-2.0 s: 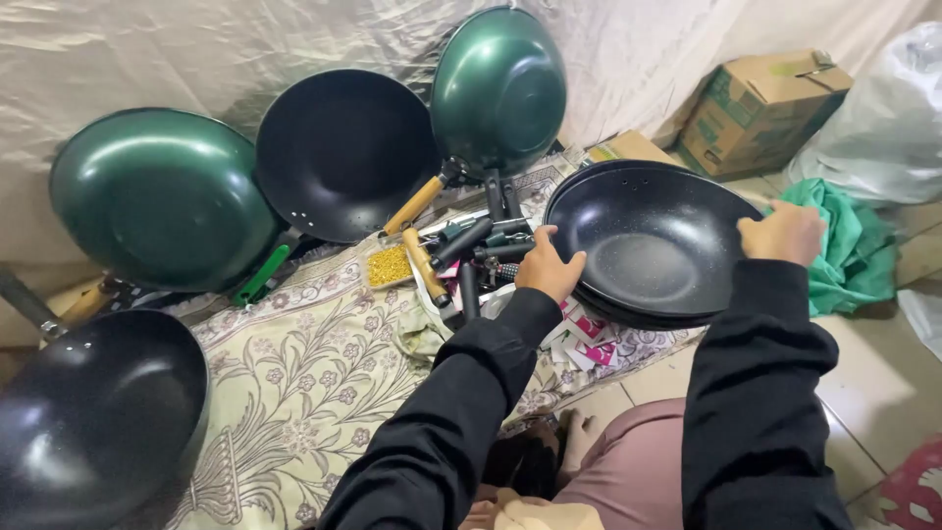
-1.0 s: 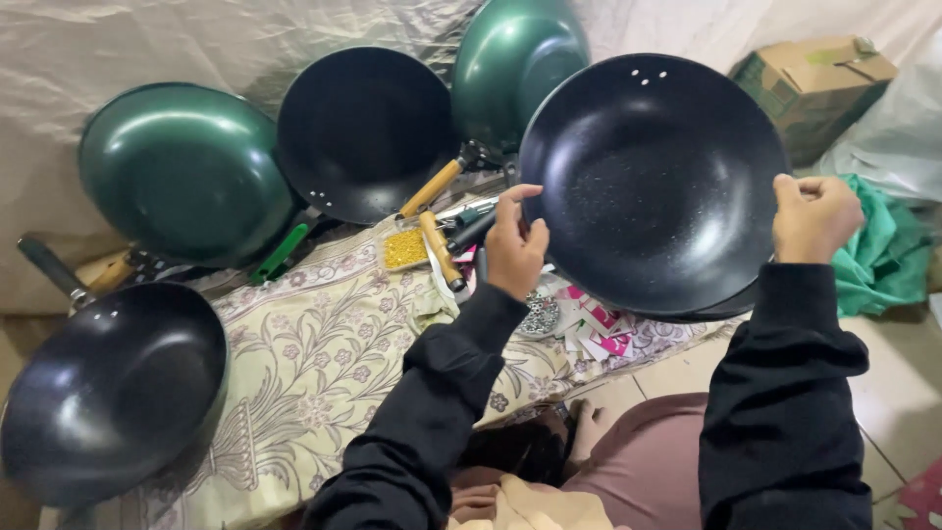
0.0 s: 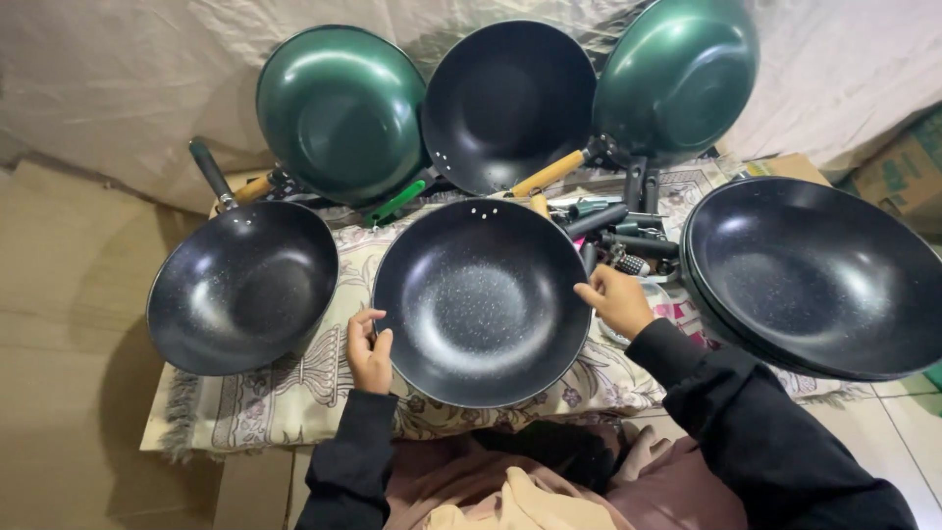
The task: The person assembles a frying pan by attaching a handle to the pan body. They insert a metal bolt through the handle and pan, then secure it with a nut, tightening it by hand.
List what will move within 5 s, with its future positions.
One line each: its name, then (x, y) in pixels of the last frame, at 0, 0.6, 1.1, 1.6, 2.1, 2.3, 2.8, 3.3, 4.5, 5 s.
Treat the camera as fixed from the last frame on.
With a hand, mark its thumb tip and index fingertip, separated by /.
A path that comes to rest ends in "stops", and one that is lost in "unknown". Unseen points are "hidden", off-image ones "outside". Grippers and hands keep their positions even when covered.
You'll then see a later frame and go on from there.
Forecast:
green wok body with black interior: (481, 302) (469, 317) (468, 315) (473, 323) (475, 334) (476, 335) (474, 326) (450, 319) stops
silver metal handle bracket: hidden hidden hidden hidden hidden hidden hidden hidden (630, 235) (582, 248)
left hand: (389, 332)/(384, 316) (374, 345)/(371, 318) (377, 320)/(364, 294) (380, 298)/(376, 276) (402, 266)/(409, 247) (421, 249)/(428, 237) (460, 224)/(468, 221) (571, 244)/(581, 238) (619, 273)/(621, 233) (588, 267)/(578, 231)
right hand: (578, 290)/(596, 297) (562, 307)/(581, 315) (560, 309)/(581, 318) (568, 310)/(577, 284) (570, 312)/(571, 270) (569, 313)/(569, 271) (570, 311)/(571, 294) (629, 253)/(630, 244) (633, 224)/(646, 214) (603, 224)/(602, 218)

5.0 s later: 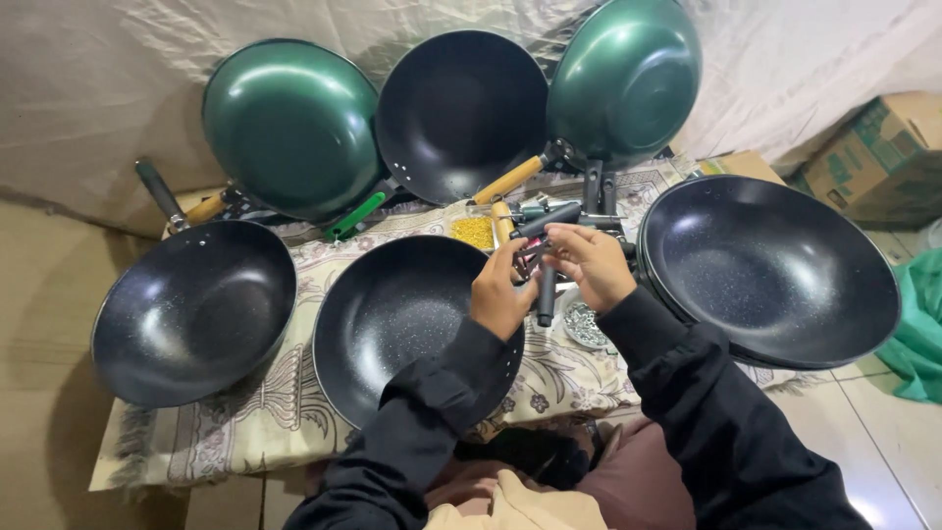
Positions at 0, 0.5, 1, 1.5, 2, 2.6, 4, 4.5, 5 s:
green wok body with black interior: (412, 333) (412, 333) (412, 333) (412, 333) (412, 333) (412, 343) (440, 360) (448, 359) (455, 361)
silver metal handle bracket: (531, 256) (508, 282) (505, 289) (516, 284) (528, 276) (545, 253) (470, 301) (473, 311) (472, 315)
left hand: (539, 275)/(526, 240) (510, 286)/(516, 272) (501, 281)/(497, 247) (499, 295)/(493, 259) (518, 306)/(503, 269) (485, 400)/(491, 376) (437, 293)/(457, 282) (448, 308)/(457, 286) (458, 344)/(457, 286)
right hand: (549, 232)/(548, 225) (529, 261)/(521, 248) (507, 306)/(506, 293) (517, 291)/(518, 286) (526, 277)/(527, 276) (548, 264)/(540, 259) (458, 307)/(475, 294) (472, 306)/(478, 289) (472, 314)/(480, 289)

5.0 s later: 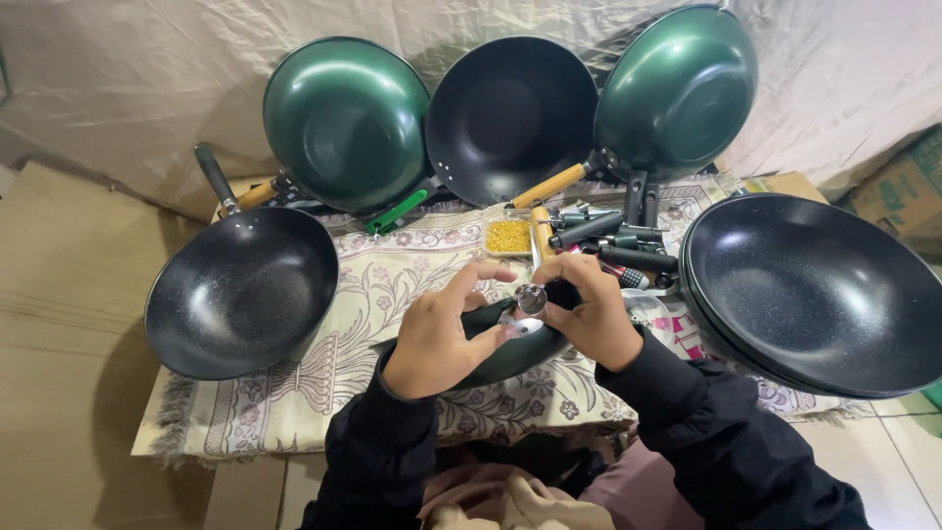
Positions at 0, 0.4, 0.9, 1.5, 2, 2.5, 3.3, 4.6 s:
green wok body with black interior: (500, 353) (498, 356) (495, 351) (494, 340) (489, 321) (479, 301) (474, 296) (469, 299)
silver metal handle bracket: (527, 308) (517, 319) (523, 326) (519, 326) (512, 334) (475, 315) (474, 317) (484, 317)
left hand: (513, 334)/(518, 277) (500, 340)/(505, 285) (505, 351)/(510, 292) (508, 332)/(501, 328) (501, 340)/(489, 342) (467, 327)/(459, 336) (465, 331)/(452, 327) (471, 327)/(460, 326)
right hand: (524, 307)/(535, 284) (529, 347)/(524, 297) (526, 348)/(528, 312) (522, 342)/(526, 311) (543, 342)/(534, 276) (630, 318)/(625, 315) (622, 328)/(624, 331) (605, 318)/(606, 314)

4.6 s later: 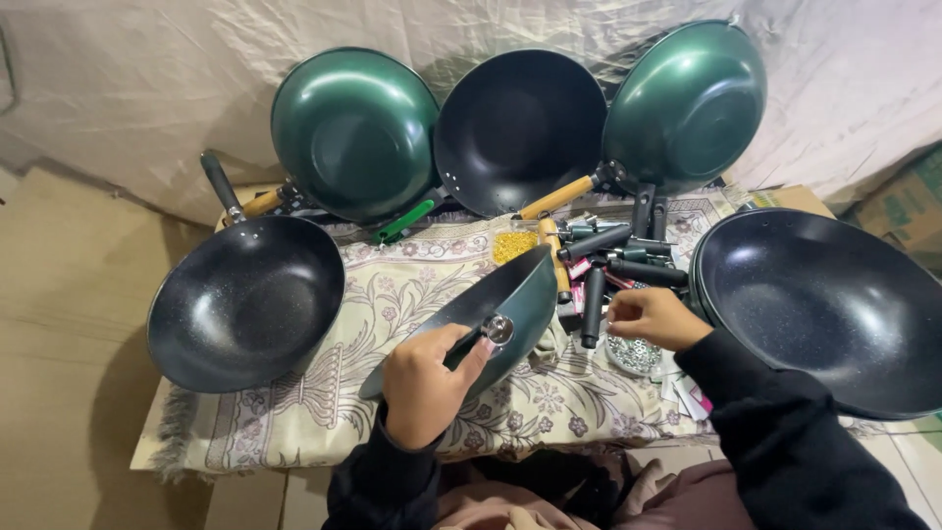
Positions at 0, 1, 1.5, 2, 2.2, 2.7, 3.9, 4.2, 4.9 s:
green wok body with black interior: (483, 314) (448, 308) (447, 309) (450, 309) (450, 309) (454, 303) (471, 312) (479, 312) (479, 314)
silver metal handle bracket: (497, 331) (496, 322) (496, 322) (500, 321) (502, 320) (504, 322) (506, 342) (520, 344) (516, 343)
small metal bolt: (606, 322) (482, 316) (482, 315) (485, 317) (487, 315) (490, 310) hidden hidden hidden
left hand: (485, 342)/(473, 340) (482, 333)/(467, 327) (483, 334)/(466, 330) (487, 331)/(470, 332) (489, 330)/(472, 330) (492, 334)/(471, 332) (504, 349)/(475, 364) (514, 369)/(490, 361) (509, 369)/(496, 360)
right hand: (614, 331)/(615, 328) (504, 312)/(492, 323) (498, 316)/(489, 327) (503, 319)/(489, 330) (504, 316)/(492, 329) (492, 302)/(519, 309) (514, 331)/(502, 332) (524, 331)/(516, 328) (525, 332)/(508, 328)

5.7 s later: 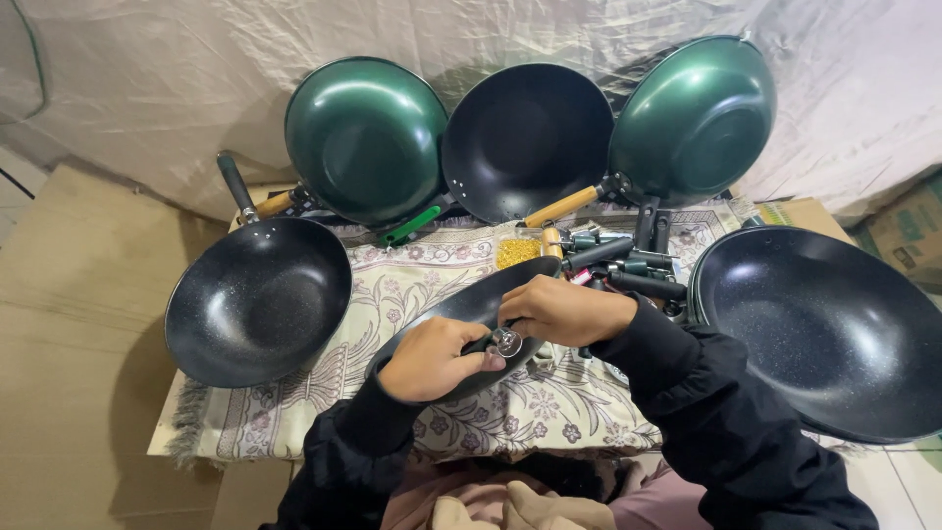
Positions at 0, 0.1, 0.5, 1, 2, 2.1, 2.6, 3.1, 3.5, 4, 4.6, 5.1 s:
silver metal handle bracket: (505, 343) (504, 344) (495, 338) (460, 317) (470, 332) (470, 333) (486, 332) (481, 336) (486, 340) stops
left hand: (499, 360)/(487, 354) (500, 359)/(481, 366) (491, 349)/(470, 356) (477, 330)/(465, 350) (486, 343)/(463, 363) (485, 345)/(464, 362) (486, 352)/(477, 355) (479, 355)/(480, 346) (483, 358)/(480, 357) stops
right hand: (515, 331)/(496, 329) (515, 334)/(501, 332) (516, 310)/(512, 282) (622, 351)/(621, 348) (621, 341)/(620, 341) (628, 343)/(630, 347) (509, 344)/(510, 330) (500, 350)/(500, 339) (505, 346)/(502, 335) (503, 354)/(499, 342) stops

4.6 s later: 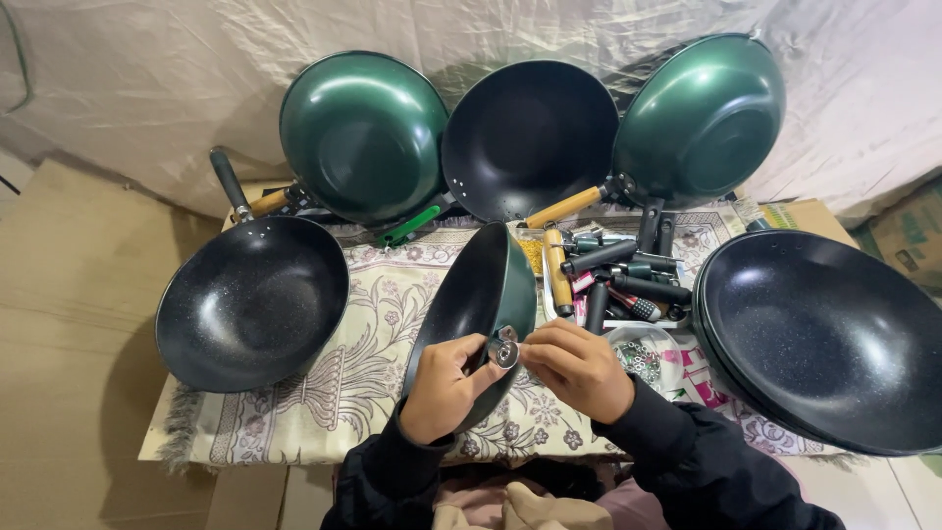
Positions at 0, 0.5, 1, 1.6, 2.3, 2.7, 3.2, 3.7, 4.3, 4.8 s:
left hand: (503, 368)/(492, 370) (499, 367)/(494, 365) (501, 367)/(490, 371) (502, 368)/(496, 366) (502, 371)/(489, 374) (501, 370)/(494, 372) (504, 369)/(496, 369) (504, 370)/(498, 370) (507, 371)/(497, 371) (495, 389)/(503, 359)

